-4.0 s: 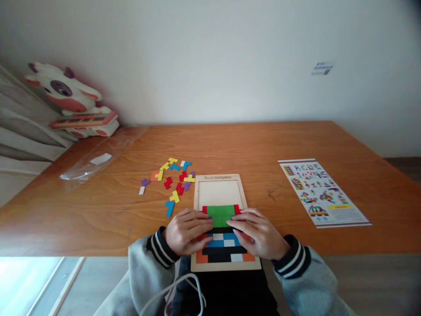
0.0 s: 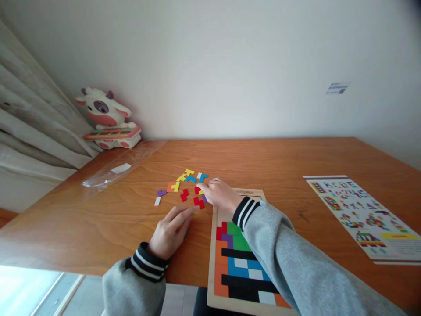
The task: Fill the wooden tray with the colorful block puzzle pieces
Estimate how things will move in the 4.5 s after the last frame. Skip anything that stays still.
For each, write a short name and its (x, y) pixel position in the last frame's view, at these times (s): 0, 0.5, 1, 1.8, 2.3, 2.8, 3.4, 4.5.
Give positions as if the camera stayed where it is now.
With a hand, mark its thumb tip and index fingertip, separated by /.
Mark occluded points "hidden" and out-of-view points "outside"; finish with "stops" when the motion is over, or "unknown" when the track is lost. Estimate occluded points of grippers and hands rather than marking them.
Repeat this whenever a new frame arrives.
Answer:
yellow T-shaped puzzle piece: (201, 192) (199, 193) (241, 195) (265, 217) (260, 217) (261, 218) (263, 222) (259, 219)
left hand: (190, 216)/(198, 210) (200, 223)/(205, 221) (212, 218)/(218, 215) (219, 213)/(223, 210) (221, 231)/(227, 221) (220, 231)/(227, 222) (221, 233)/(228, 223) (199, 223)/(195, 204)
right hand: (205, 191)/(199, 189) (205, 194)/(196, 195) (241, 198)/(231, 195) (274, 225)/(263, 216) (265, 227)/(256, 215) (265, 234)/(258, 221) (267, 240)/(260, 229) (264, 237)/(257, 224)

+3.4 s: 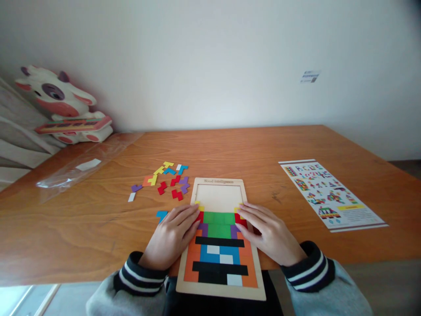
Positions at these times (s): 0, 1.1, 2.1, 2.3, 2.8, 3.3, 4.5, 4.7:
left hand: (197, 223)/(204, 213) (176, 216)/(171, 197) (173, 196)/(178, 188) (175, 199)/(181, 191) (180, 204)/(189, 196) (209, 239)/(221, 231) (165, 204)/(167, 191) (165, 204)/(171, 192)
right hand: (241, 225)/(235, 215) (239, 222)/(234, 210) (239, 218)/(234, 209) (240, 219)/(232, 207) (237, 226)/(228, 216) (234, 232)/(224, 225) (241, 223)/(235, 214) (241, 223)/(234, 216)

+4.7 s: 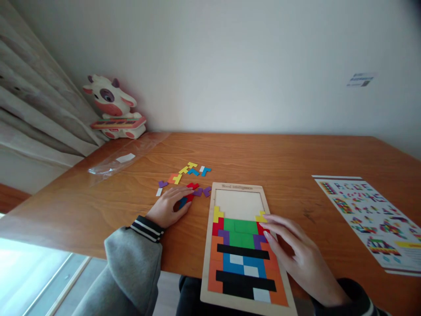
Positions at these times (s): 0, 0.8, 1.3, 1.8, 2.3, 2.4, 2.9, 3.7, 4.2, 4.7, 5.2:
red Z-shaped puzzle piece: (189, 197) (193, 198) (221, 194) (246, 208) (250, 211) (251, 213) (250, 212) (253, 215) stops
red Z-shaped puzzle piece: (193, 186) (193, 186) (193, 186) (193, 186) (193, 186) (193, 186) (193, 186) (193, 186) (193, 186) (197, 187) (239, 205)
left hand: (190, 202)/(195, 192) (188, 197)/(193, 195) (217, 205)/(218, 201) (237, 215)/(242, 209) (235, 219)/(242, 213) (235, 219)/(242, 213) (235, 219)/(243, 214) (233, 213)/(239, 211) (194, 188)/(196, 185) (203, 186)/(197, 180) (240, 203)/(236, 203)
right hand: (269, 237)/(261, 227) (270, 236)/(262, 227) (269, 234)/(261, 227) (249, 205)/(243, 202) (253, 205)/(252, 206) (253, 206)/(252, 207) (258, 219)/(246, 207) (260, 219)/(251, 201) (265, 217)/(258, 202) (266, 215)/(263, 195) (266, 214)/(261, 197)

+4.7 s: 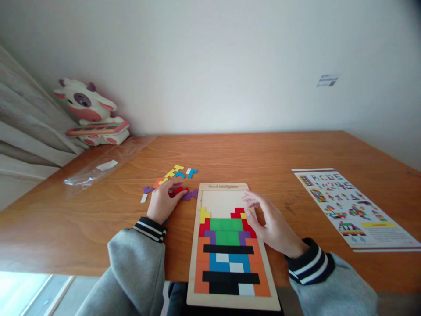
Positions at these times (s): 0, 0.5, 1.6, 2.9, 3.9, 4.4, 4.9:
red Z-shaped puzzle piece: (180, 190) (220, 204) (214, 213) stops
orange puzzle piece: (157, 182) (157, 182) (157, 182) (157, 182) (166, 187) (172, 187) (173, 189)
yellow T-shaped puzzle piece: (163, 181) (163, 181) (163, 181) (163, 181) (173, 186) (178, 187) (179, 188)
left hand: (188, 189)/(182, 183) (224, 203)/(221, 202) (205, 219)/(218, 213) (184, 207)/(192, 197) (174, 189)/(170, 181) (178, 189)/(175, 180) (179, 191)/(177, 184)
right hand: (249, 212)/(245, 193) (249, 210)/(243, 195) (251, 209)/(241, 198) (248, 209)/(241, 203) stops

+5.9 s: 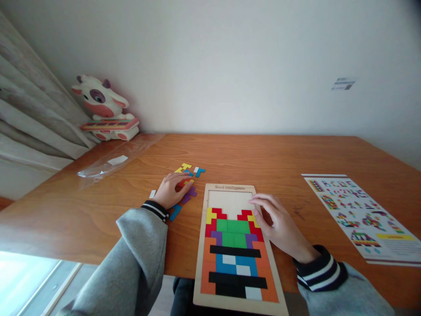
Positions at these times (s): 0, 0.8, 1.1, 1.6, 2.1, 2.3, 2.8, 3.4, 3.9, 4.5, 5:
purple L-shaped puzzle piece: (185, 198) (187, 198) (186, 197) (183, 195) (217, 200) (227, 204) (230, 211) stops
purple L-shaped puzzle piece: (192, 192) (192, 192) (192, 192) (192, 192) (192, 192) (192, 192) (192, 192) (197, 190) (199, 188) (199, 190) (222, 196)
left hand: (191, 184)/(191, 180) (188, 201)/(190, 196) (189, 202)/(190, 194) (187, 196)/(190, 193) (219, 195)/(218, 196) (230, 198)/(229, 200) (224, 215)/(235, 209) (211, 199)/(217, 194) (198, 190)/(199, 185) (199, 191)/(201, 186) (223, 194)/(222, 193)

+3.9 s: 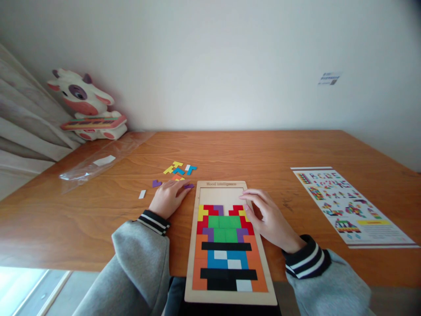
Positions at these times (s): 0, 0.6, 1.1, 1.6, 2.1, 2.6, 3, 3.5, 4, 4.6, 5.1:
purple L-shaped puzzle piece: (189, 186) (189, 188) (212, 193) (228, 203) (229, 208) (228, 211) stops
orange puzzle piece: (175, 179) (175, 179) (175, 179) (175, 179) (175, 179) (175, 179) (175, 179) (175, 179) (175, 179) (192, 175) (203, 170)
yellow T-shaped puzzle piece: (181, 179) (181, 179) (181, 179) (181, 179) (181, 179) (181, 179) (181, 179) (181, 179) (182, 181) (197, 176) (205, 173)
left hand: (190, 188)/(190, 183) (191, 189)/(193, 184) (214, 190)/(214, 190) (222, 207)/(229, 202) (221, 213)/(231, 211) (213, 205)/(222, 202) (204, 204)/(215, 201) (179, 184)/(172, 176) (182, 184)/(178, 174) (195, 180)/(198, 176) (200, 178)/(203, 178)
right hand: (247, 206)/(240, 199) (247, 206)/(240, 200) (247, 206)/(240, 200) (247, 206)/(240, 200) (247, 205)/(240, 200) (247, 206)/(239, 201) (245, 216)/(237, 201) (246, 218)/(240, 201) (246, 211)/(240, 196) (234, 182)/(229, 174) (233, 186)/(229, 181)

